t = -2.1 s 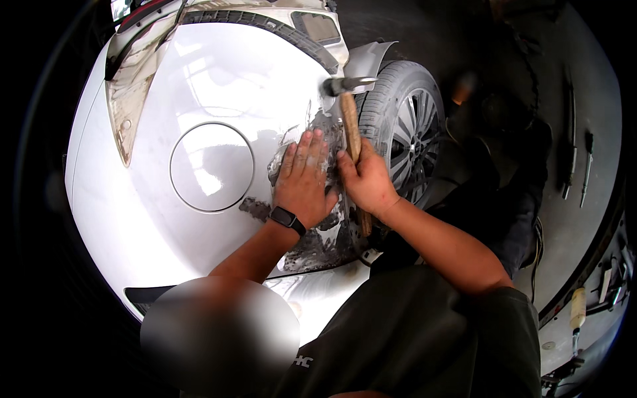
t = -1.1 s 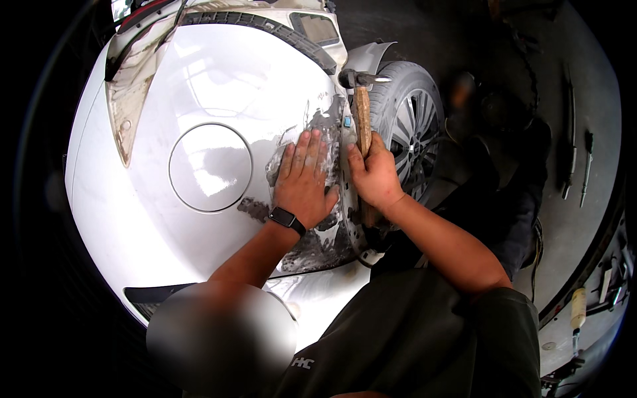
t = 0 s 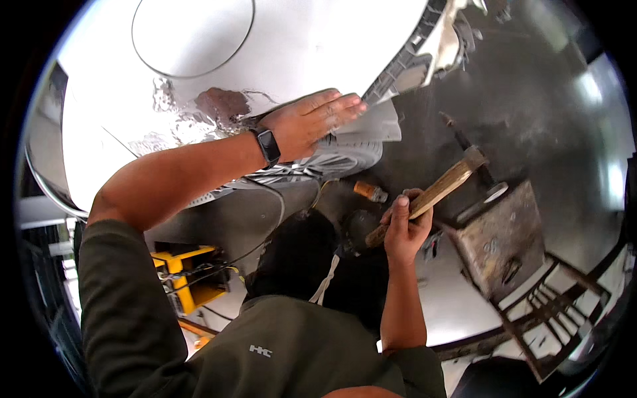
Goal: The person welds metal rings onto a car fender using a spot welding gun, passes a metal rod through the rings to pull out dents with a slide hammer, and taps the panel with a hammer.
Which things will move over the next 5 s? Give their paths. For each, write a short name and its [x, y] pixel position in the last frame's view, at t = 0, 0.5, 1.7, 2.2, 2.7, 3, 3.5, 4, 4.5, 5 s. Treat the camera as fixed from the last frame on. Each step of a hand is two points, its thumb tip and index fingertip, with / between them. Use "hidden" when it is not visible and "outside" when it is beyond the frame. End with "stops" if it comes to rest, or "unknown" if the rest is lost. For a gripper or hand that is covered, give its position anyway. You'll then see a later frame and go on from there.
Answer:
wooden-handled body hammer: [445, 184] [412, 157] [392, 142] [374, 141] [367, 141] [377, 150] [357, 140] [357, 137] [364, 134] [371, 126]
left hand: [320, 144]/[358, 113] [305, 142]/[327, 116] [267, 95]/[263, 55] [268, 95]/[264, 54] unknown
right hand: [403, 199]/[406, 193] [379, 169]/[382, 163] [366, 156]/[371, 155] [362, 155]/[368, 151] [363, 152]/[370, 147] [361, 150]/[371, 145] [358, 151]/[367, 145] [360, 153]/[370, 148] [368, 154]/[376, 150] [373, 152]/[378, 145]

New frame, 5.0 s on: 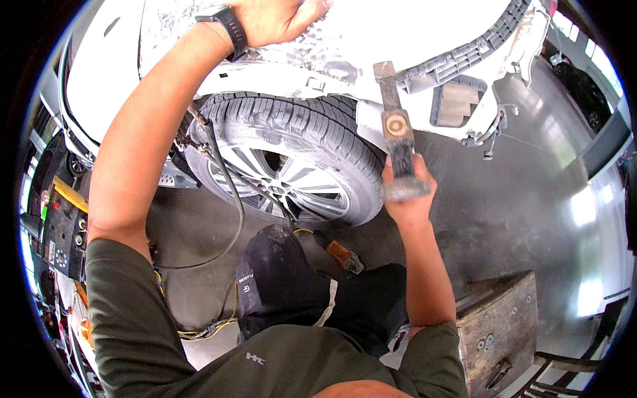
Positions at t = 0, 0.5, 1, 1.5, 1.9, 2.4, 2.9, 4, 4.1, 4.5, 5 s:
wooden-handled body hammer: [399, 136] [418, 110] [415, 237] [409, 256] [408, 248] [421, 129] [403, 111] [385, 246] [391, 247] [409, 262] [410, 262]
right hand: [389, 173]/[400, 163] [396, 153]/[400, 153] [386, 237]/[384, 244] [383, 259]/[381, 263] [384, 252]/[381, 256] [399, 152]/[406, 154] [388, 137]/[403, 138] [365, 259]/[365, 264] [371, 259]/[370, 264] [411, 252]/[409, 257] [415, 254]/[411, 254]

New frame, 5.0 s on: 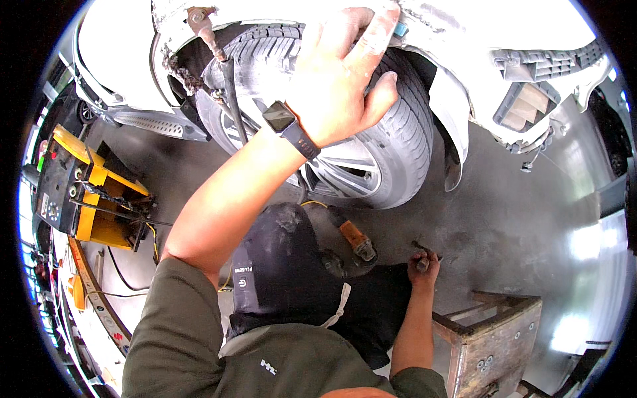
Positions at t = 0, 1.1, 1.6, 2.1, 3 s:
wooden-handled body hammer: [423, 259] [422, 257] [427, 255] [426, 273] [419, 266]
left hand: [385, 76]/[395, 5] [382, 76]/[396, 5] [375, 65]/[381, 24] unknown
right hand: [431, 252]/[428, 252] [431, 251]/[425, 252] [435, 247]/[431, 245] [414, 300]/[409, 298] [374, 327]/[385, 326]

